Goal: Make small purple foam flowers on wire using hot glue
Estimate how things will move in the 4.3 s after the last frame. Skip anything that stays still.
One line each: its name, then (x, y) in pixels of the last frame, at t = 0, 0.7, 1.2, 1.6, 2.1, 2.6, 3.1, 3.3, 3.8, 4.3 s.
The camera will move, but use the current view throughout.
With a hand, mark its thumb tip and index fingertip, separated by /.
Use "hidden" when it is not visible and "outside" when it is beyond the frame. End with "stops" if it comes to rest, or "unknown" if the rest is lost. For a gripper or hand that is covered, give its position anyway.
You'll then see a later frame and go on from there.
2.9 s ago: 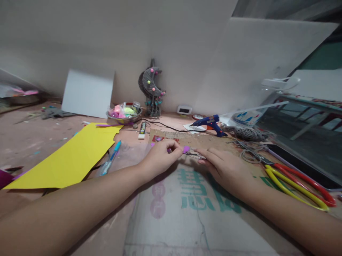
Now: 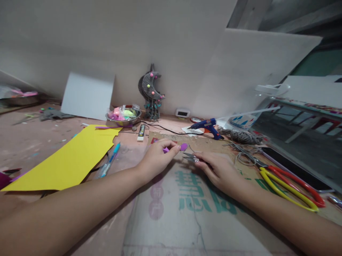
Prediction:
small purple foam flower on wire: (184, 146) (186, 151) (185, 150) (189, 155) (191, 158) (190, 156) (192, 157) (189, 153) (187, 151) (191, 157)
pink thread snips: (196, 159) (196, 160) (190, 180) (195, 180) stops
left hand: (181, 147)/(181, 152) (182, 150)/(182, 156) (182, 149)/(181, 155) (185, 154)/(182, 160) (187, 157)/(184, 164) (189, 158)/(185, 163) (189, 158)/(185, 163) (188, 154)/(184, 160) (187, 153)/(183, 158) (189, 159)/(185, 164)
right hand: (197, 162)/(191, 157) (197, 162)/(190, 159) (192, 177)/(187, 168) (191, 162)/(184, 160) (191, 160)/(190, 164) (193, 160)/(190, 162) (192, 159)/(193, 165) (194, 156)/(194, 162) (195, 157)/(196, 163) (191, 160)/(189, 162)

